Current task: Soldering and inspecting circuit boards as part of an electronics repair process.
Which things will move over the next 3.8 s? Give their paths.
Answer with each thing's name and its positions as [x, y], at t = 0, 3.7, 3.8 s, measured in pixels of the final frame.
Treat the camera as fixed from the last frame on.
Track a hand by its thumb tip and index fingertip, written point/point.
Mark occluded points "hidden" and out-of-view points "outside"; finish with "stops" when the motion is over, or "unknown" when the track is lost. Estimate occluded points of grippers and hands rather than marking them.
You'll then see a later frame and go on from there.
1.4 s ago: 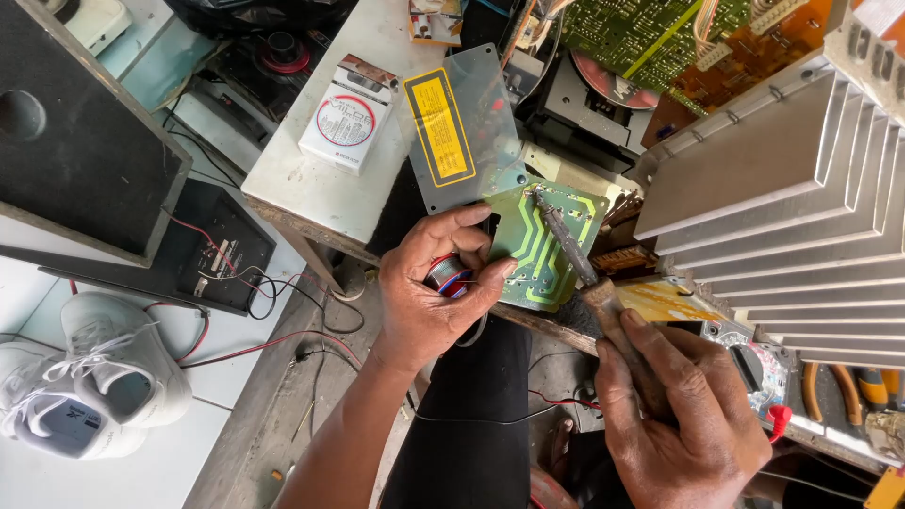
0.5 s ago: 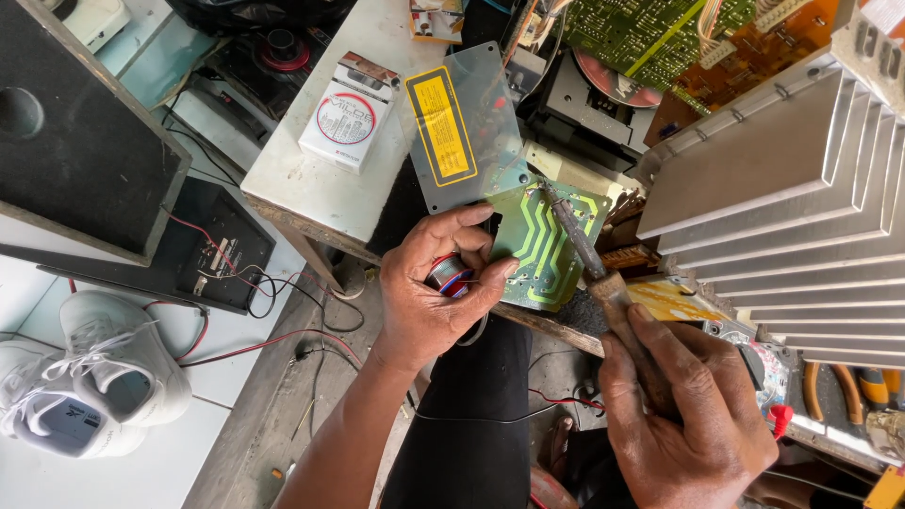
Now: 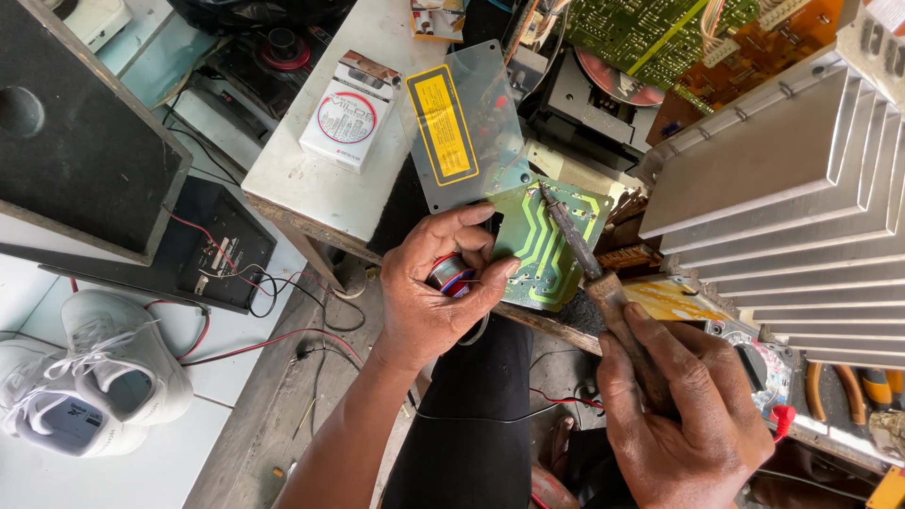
soldering iron with wooden handle: [604, 288] hidden [695, 454]
left hand: [512, 264]/[489, 215] [523, 270]/[508, 254] [522, 273]/[510, 252]

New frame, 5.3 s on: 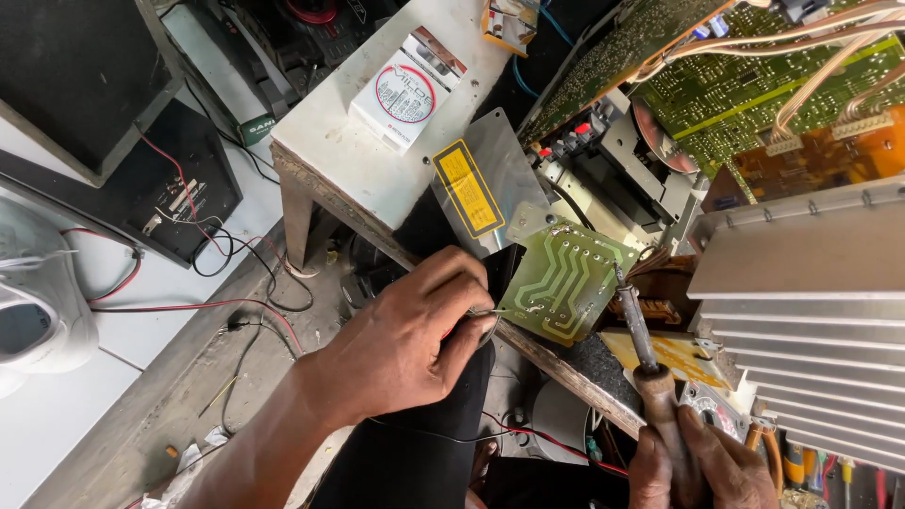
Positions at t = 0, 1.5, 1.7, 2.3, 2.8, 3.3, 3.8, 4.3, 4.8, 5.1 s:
soldering iron with wooden handle: [652, 378] [601, 331] [600, 331] [601, 327] [599, 326] [607, 321] [606, 322] [604, 321] [635, 334] [638, 340]
left hand: [492, 316]/[485, 319] [522, 234]/[523, 229] [522, 235]/[523, 231] [525, 233]/[523, 224] [526, 230]/[526, 221] [530, 230]/[530, 216] [537, 229]/[530, 230] [545, 235]/[544, 224] [512, 296]/[497, 275] [511, 299]/[500, 260]
right hand: [650, 438]/[694, 415] [605, 376]/[634, 360] [603, 375]/[634, 358] [606, 373]/[634, 356] [609, 371]/[634, 353] [608, 373]/[645, 352] [611, 371]/[641, 350] [612, 368]/[639, 349] [634, 390]/[670, 364] [638, 399]/[675, 372]

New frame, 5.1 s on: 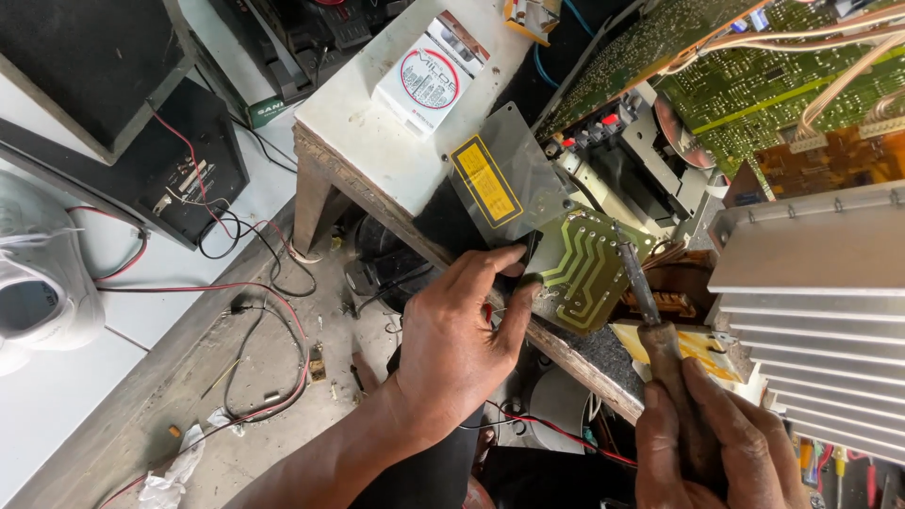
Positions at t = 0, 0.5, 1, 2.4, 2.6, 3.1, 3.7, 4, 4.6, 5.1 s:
soldering iron with wooden handle: [656, 334] [657, 344] [643, 335] [644, 328] [644, 327] [645, 327] [667, 334] [656, 330] [660, 329] [691, 357]
small green circuit board: [585, 269] [599, 271] stops
left hand: [533, 289]/[522, 251] [543, 294]/[537, 257] [547, 296]/[543, 275] stops
right hand: [654, 391]/[693, 365] [658, 400]/[693, 376] [640, 390]/[680, 368] [644, 377]/[678, 360] [645, 377]/[679, 359] [646, 373]/[680, 359] [662, 390]/[705, 363] [655, 384]/[692, 361] [658, 383]/[696, 360] [690, 417]/[735, 399]

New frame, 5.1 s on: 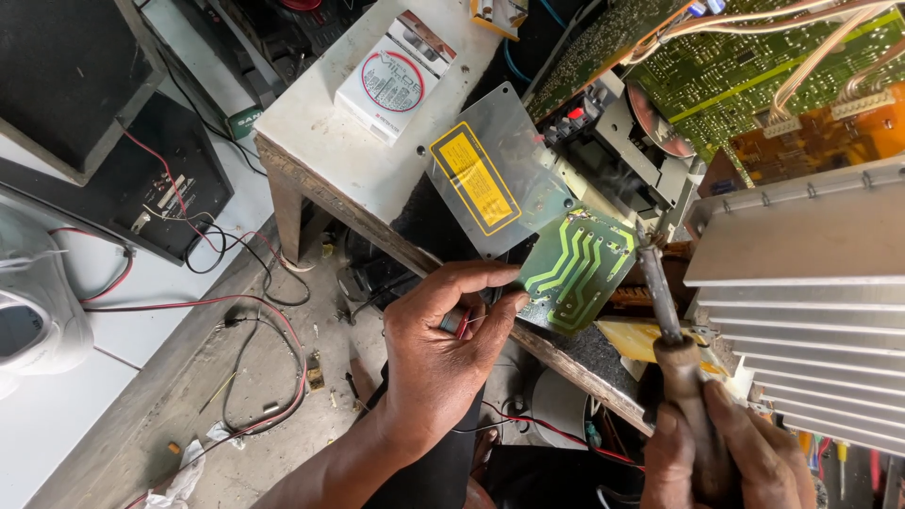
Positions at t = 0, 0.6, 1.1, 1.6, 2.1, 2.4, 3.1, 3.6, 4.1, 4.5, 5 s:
soldering iron with wooden handle: [674, 351] [636, 391] [623, 328] [622, 327] [619, 326] [619, 327] [619, 326] [619, 330] [634, 329] [622, 330] [632, 327]
right hand: [676, 412]/[720, 392] [632, 449]/[672, 423] [626, 379]/[658, 360] [625, 376]/[654, 361] [619, 377]/[650, 358] [620, 373]/[648, 359] [618, 374]/[648, 357] [624, 375]/[650, 363] [638, 381]/[669, 362] [627, 380]/[656, 366] [634, 378]/[667, 359]

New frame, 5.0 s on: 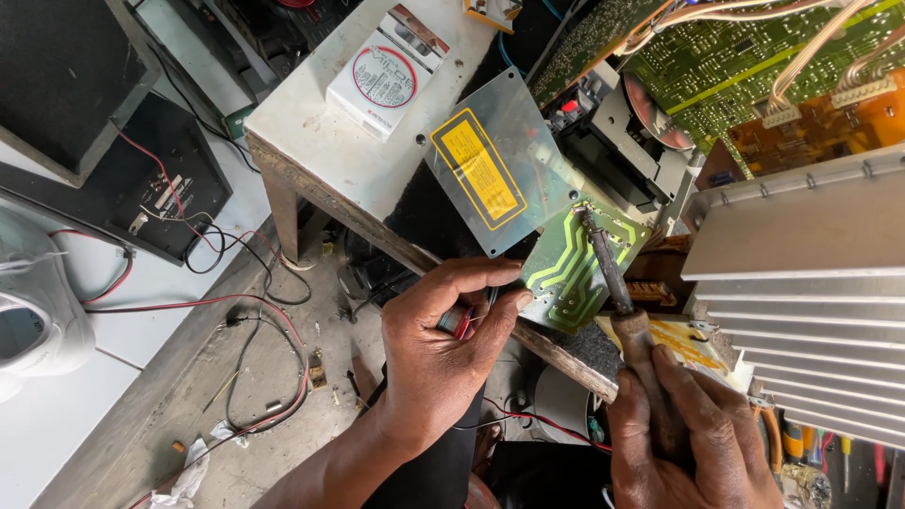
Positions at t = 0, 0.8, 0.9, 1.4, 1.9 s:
soldering iron with wooden handle: [629, 322] [632, 321] [635, 321] [631, 319] [666, 371]
right hand: [631, 374]/[664, 354] [634, 372]/[665, 354] [638, 373]/[667, 355] [635, 371]/[663, 354] [661, 431]/[707, 411]

